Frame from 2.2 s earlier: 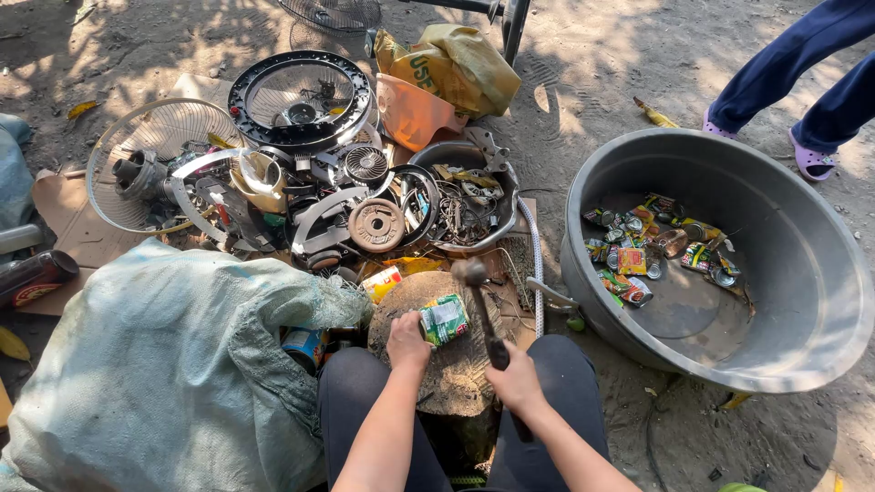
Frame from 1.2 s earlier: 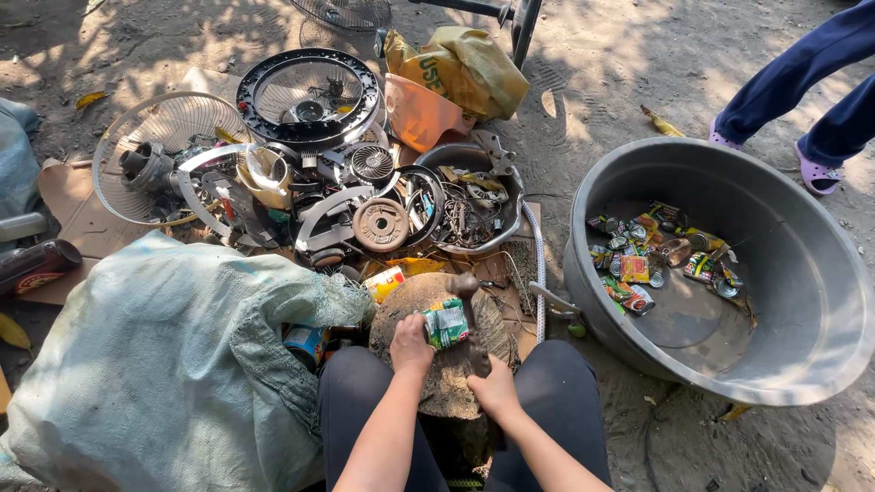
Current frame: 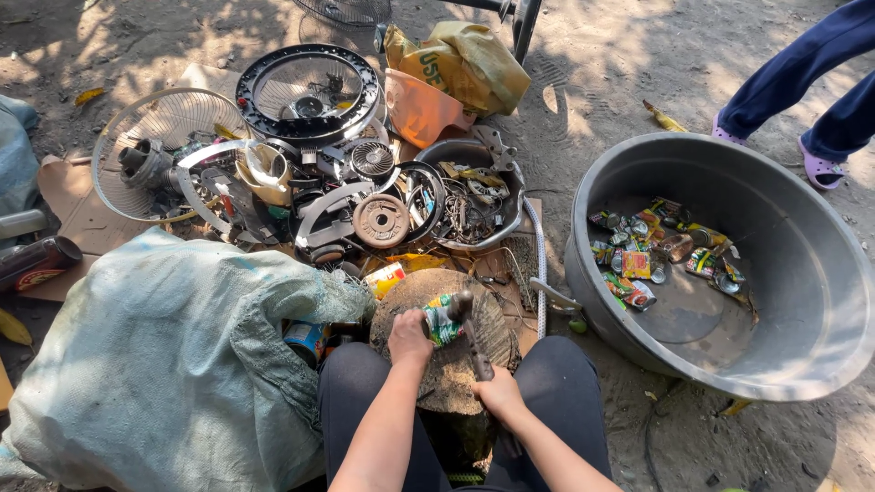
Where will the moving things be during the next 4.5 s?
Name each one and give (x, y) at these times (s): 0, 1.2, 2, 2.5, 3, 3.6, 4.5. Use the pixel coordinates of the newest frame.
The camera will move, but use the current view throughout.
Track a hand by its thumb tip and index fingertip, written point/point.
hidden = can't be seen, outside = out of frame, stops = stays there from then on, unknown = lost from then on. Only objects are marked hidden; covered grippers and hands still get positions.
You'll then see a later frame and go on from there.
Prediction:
hammer with dark handle: (480, 359) (507, 347) (531, 336) (514, 349) (501, 364) (503, 361) (512, 347)
right hand: (479, 391)/(483, 389) (499, 377)/(500, 371) (513, 365)/(516, 355) (509, 380)/(507, 371) (497, 394)/(499, 389) (503, 395)/(506, 391) (506, 380)/(509, 376)

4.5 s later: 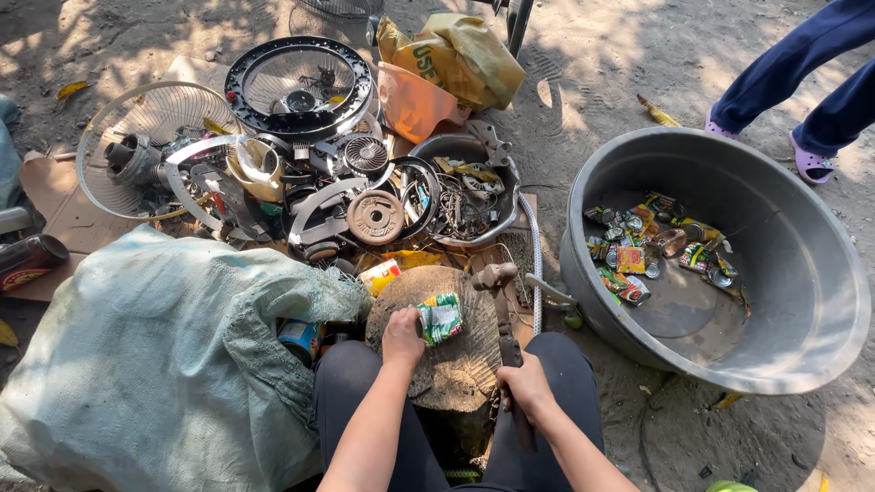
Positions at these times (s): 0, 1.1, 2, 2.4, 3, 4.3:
hammer with dark handle: (509, 346) (511, 336) (504, 366) (507, 360) (471, 363) (486, 357)
right hand: (502, 379)/(505, 375) (508, 369)/(511, 369) (502, 396)/(505, 391) (507, 390)/(507, 382) (477, 398)/(479, 392) (493, 391)/(495, 384)

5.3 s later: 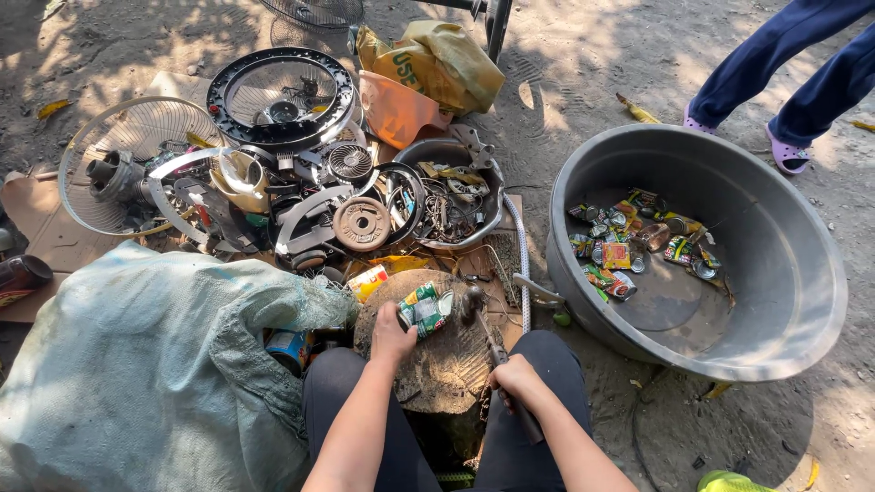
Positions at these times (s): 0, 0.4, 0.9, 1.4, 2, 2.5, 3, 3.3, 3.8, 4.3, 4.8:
hammer with dark handle: (495, 353) (496, 352) (497, 355) (499, 355) (507, 358) (482, 340) (471, 363) (475, 359) (473, 355) (467, 348) (479, 364)
left hand: (411, 330)/(398, 309) (418, 338)/(396, 313) (398, 332)/(408, 315) (413, 343)/(399, 308) (412, 338)/(405, 311) (414, 337)/(406, 313) (404, 346)/(400, 305) (398, 335)/(399, 304) stops
right hand: (496, 383)/(499, 386) (497, 382)/(500, 386) (498, 382)/(501, 385) (499, 383)/(502, 386) (504, 385)/(507, 382) (471, 371)/(478, 366) (473, 395)/(479, 389) (480, 388)/(478, 379) (476, 384)/(480, 382) (464, 381)/(467, 374) (476, 390)/(481, 390)

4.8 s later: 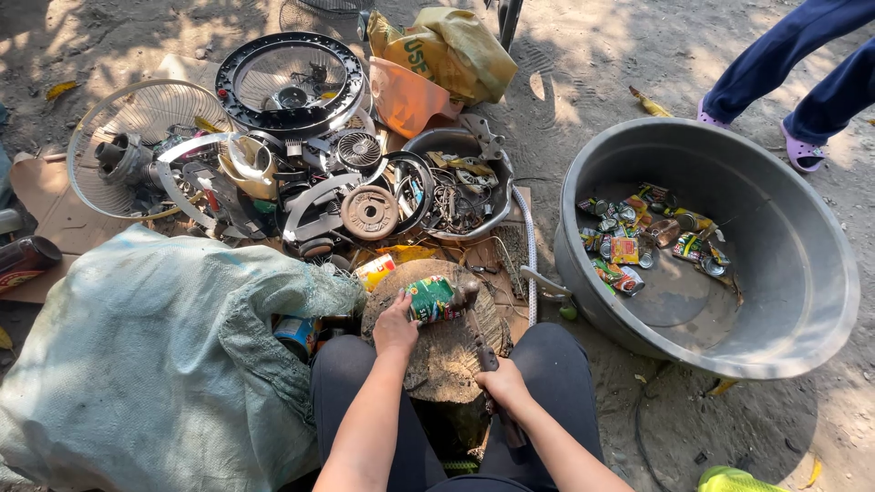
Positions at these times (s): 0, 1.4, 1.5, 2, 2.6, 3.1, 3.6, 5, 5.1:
hammer with dark handle: (485, 355) (478, 347) (481, 352) (498, 353) (477, 324) (491, 351) (496, 357) (488, 362) (492, 354)
right hand: (481, 380)/(487, 381) (474, 373)/(479, 376) (477, 379)/(482, 376) (495, 382)/(496, 378) (470, 351)/(471, 346) (485, 375)/(488, 371) (491, 383)/(493, 378) (485, 389)/(488, 381) (487, 377)/(489, 372)

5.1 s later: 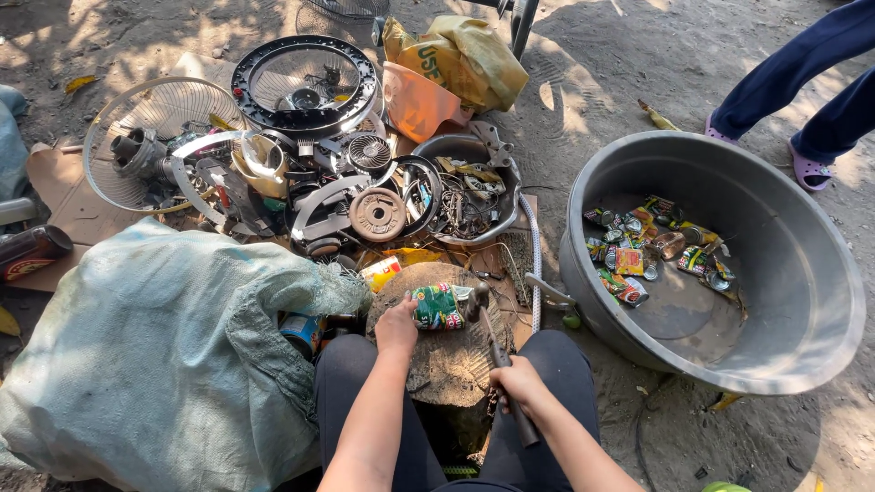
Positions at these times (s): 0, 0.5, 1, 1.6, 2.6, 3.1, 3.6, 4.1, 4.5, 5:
hammer with dark handle: (499, 357) (509, 305) (496, 353) (500, 361) (490, 345) (496, 361) (507, 298) (489, 351) (496, 345) (489, 352)
right hand: (493, 379)/(495, 374) (488, 333)/(492, 328) (492, 380)/(496, 376) (494, 386)/(495, 385) (485, 371)/(486, 367) (495, 387)/(499, 382) (495, 330)/(498, 328) (484, 376)/(486, 372) (490, 369)/(493, 365) (486, 381)/(489, 372)

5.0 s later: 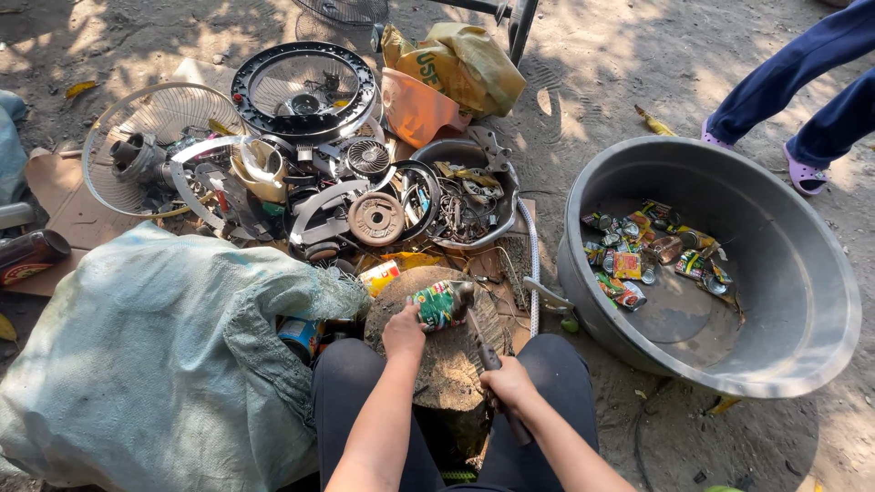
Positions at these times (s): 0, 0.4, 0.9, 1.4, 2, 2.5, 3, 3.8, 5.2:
hammer with dark handle: (488, 355) (497, 333) (492, 366) (492, 357) (483, 350) (499, 360) (497, 355) (480, 337) (483, 352)
left hand: (416, 324)/(415, 307) (419, 322)/(411, 307) (418, 321)/(411, 306) (417, 321)/(411, 303) (422, 318)/(416, 304) (410, 303)/(417, 302) (414, 306)/(411, 310) (421, 319)/(421, 306) (399, 319)/(400, 309)
right hand: (485, 384)/(489, 375) (483, 364)/(485, 358) (489, 390)/(494, 390) (488, 384)/(492, 379) (478, 378)/(479, 374) (495, 387)/(495, 383) (494, 381)/(498, 379) (473, 369)/(476, 364) (479, 379)/(481, 374)

